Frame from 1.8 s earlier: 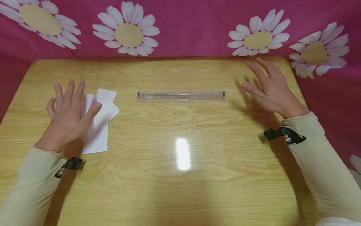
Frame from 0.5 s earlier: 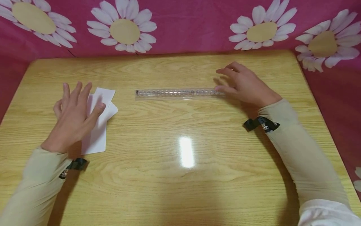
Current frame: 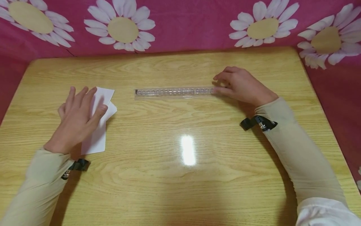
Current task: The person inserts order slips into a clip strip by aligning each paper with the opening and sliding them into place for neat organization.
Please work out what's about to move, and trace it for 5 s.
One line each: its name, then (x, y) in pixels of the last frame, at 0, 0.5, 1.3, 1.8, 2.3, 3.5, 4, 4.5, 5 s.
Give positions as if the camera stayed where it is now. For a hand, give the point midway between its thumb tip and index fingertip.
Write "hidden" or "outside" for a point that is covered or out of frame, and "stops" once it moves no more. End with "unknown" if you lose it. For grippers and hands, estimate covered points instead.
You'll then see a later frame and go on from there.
white paper order slip: (92, 113) (92, 113) (92, 113) (92, 113) (88, 115) (84, 113) (84, 112) (80, 108) (79, 106)
left hand: (106, 97) (109, 98) (104, 98) (99, 106) (86, 115) (84, 112) (88, 116) (81, 109) (80, 112)

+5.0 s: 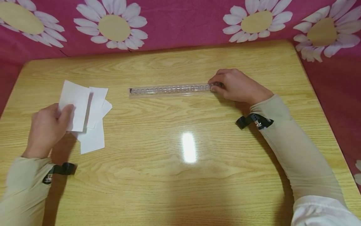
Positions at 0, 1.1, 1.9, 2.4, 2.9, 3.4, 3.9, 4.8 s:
white paper order slip: (73, 107) (95, 102) (115, 103) (127, 107) (142, 112) (158, 115) (173, 115) (191, 114)
left hand: (75, 113) (95, 107) (113, 109) (125, 110) (142, 114) (159, 116) (173, 115) (193, 114)

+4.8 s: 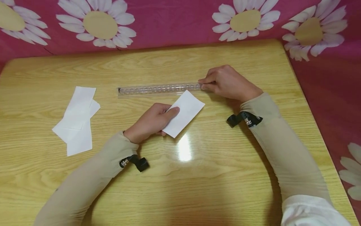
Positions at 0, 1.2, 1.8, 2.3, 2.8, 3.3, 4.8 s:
white paper order slip: (181, 114) (196, 107) (198, 104) (199, 102) (203, 102) (203, 102) (200, 104)
left hand: (183, 114) (197, 110) (200, 107) (200, 104) stops

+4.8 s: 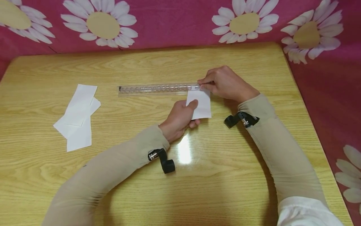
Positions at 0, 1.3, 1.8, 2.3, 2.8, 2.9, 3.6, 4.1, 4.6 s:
white paper order slip: (199, 104) (189, 103) (184, 103) (182, 103) (182, 103) (182, 103) (177, 102) (173, 102) (170, 102)
left hand: (201, 104) (191, 103) (187, 103) (184, 104) (185, 104) (185, 104) (180, 103) (176, 103) (174, 103)

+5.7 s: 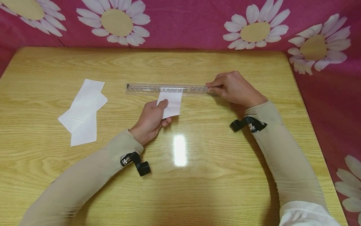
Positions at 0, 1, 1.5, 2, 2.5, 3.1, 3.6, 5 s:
white paper order slip: (169, 104) (157, 102) (158, 103) (158, 103) (159, 103) (159, 104) (158, 103) (153, 102)
left hand: (172, 103) (160, 102) (161, 103) (162, 105) (163, 106) (163, 105) (160, 105) (156, 103)

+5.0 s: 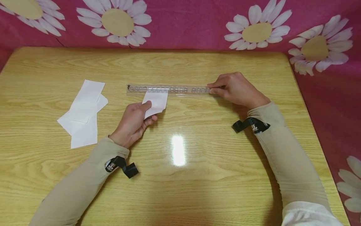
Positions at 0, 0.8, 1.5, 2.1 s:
white paper order slip: (155, 103) (146, 103) (140, 106) (140, 106)
left hand: (157, 104) (148, 104) (143, 107) (142, 108)

